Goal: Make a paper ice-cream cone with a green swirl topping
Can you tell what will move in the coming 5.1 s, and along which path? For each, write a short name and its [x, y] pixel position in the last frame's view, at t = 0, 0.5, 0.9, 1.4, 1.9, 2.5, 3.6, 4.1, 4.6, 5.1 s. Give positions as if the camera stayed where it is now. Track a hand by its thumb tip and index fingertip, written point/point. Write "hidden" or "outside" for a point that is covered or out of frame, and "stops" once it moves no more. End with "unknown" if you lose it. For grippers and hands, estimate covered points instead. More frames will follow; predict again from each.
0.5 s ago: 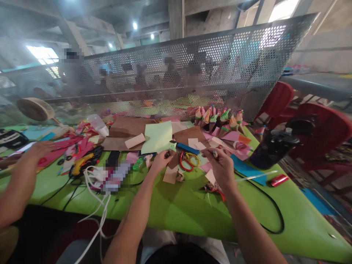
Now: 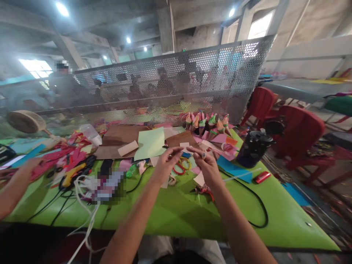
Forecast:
crumpled tan paper piece: [172, 180] [172, 180] [172, 180] [172, 180] [172, 180] [172, 180] [172, 180] [173, 180] [152, 159] [151, 162]
pink hot glue gun: [207, 191] [207, 191] [207, 191] [207, 191] [207, 191] [207, 191] [207, 191] [207, 191] [207, 191] [215, 186]
left hand: [181, 153]/[182, 149] [189, 161]/[192, 160] [188, 166]/[188, 167] [186, 168]/[187, 168] [180, 164]/[179, 166] [174, 159]/[178, 158] [176, 165]/[175, 167] [174, 181]/[176, 180] [158, 159]/[156, 161] [169, 164]/[168, 157]
right hand: [193, 153]/[185, 150] [188, 160]/[189, 144] [186, 164]/[186, 149] [187, 164]/[185, 152] [183, 165]/[184, 152] [185, 162]/[181, 160] [197, 152]/[195, 154] [194, 163]/[193, 155] [214, 175]/[212, 167] [227, 198]/[224, 185]

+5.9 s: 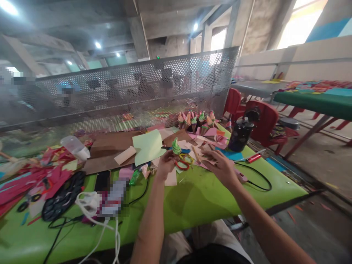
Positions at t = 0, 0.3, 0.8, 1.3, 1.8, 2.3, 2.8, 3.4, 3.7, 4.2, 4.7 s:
paper cone with green swirl: [175, 149] [180, 149] [182, 149] [181, 149] [184, 148] [186, 149] [185, 149] [185, 149] stops
left hand: [179, 158]/[176, 154] [183, 159]/[179, 154] [185, 159]/[182, 156] [184, 160]/[184, 155] [184, 161]/[183, 157] [185, 161]/[184, 157] [185, 161]/[184, 157] [185, 161]/[184, 157] [184, 160]/[184, 155] [183, 158]/[183, 157] [182, 157]/[180, 154]
right hand: [203, 160]/[201, 155] [182, 149]/[182, 150] [185, 150]/[185, 151] [189, 148]/[188, 149] [187, 151]/[186, 153] [188, 152]/[188, 155] [186, 154]/[187, 155] [188, 153]/[188, 156] [187, 153]/[187, 156] stops

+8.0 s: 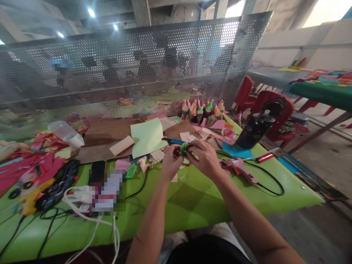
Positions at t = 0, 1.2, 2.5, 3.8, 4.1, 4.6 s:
left hand: [181, 157]/[183, 151] [179, 155]/[180, 158] [179, 154]/[181, 154] [188, 156]/[185, 151] stops

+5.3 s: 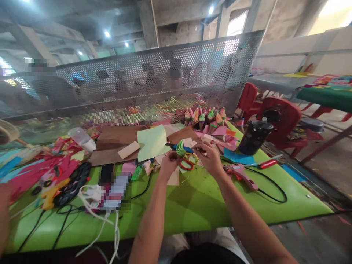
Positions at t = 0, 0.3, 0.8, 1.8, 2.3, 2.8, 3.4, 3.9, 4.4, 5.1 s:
paper cone with green swirl: [180, 150] [178, 154] [178, 172] [177, 177] stops
pale peach paper swirl: [147, 167] [147, 167] [147, 167] [149, 168] [178, 156] [181, 154] [180, 156] [178, 157] [179, 158] [183, 157]
left hand: [185, 159]/[181, 157] [184, 162]/[181, 163] [181, 179]/[177, 182] [152, 173]/[150, 170] [181, 160]/[177, 158] [185, 160]/[181, 158] [185, 159]/[185, 157] [183, 158]/[182, 160] [181, 161]/[181, 162] [183, 158]/[183, 158]
right hand: [194, 149]/[192, 151] [195, 149]/[193, 150] [195, 150]/[193, 152] [191, 156]/[190, 159] [184, 162]/[183, 157] [182, 160]/[184, 158] [184, 162]/[184, 161] [182, 162]/[183, 161] [179, 161]/[182, 159] [184, 158]/[186, 160]

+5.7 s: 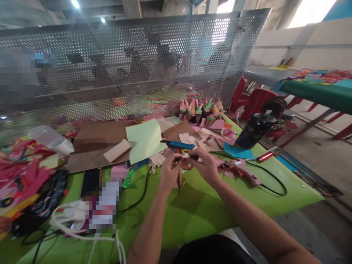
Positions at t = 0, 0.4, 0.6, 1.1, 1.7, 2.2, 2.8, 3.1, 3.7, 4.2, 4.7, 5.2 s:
pale peach paper swirl: [185, 158] [186, 157] [187, 158] [187, 158] [186, 159] [187, 159] [186, 159] [166, 161] [147, 169] stops
left hand: [184, 159]/[185, 159] [183, 159]/[184, 158] [183, 160]/[186, 158] [185, 160]/[187, 160] [184, 161]/[185, 161] [185, 160]/[185, 162] [187, 163]/[187, 164] [168, 161]/[168, 162] [175, 155]/[177, 152] [183, 159]/[185, 154] [174, 154]/[176, 154] [174, 153]/[174, 163]

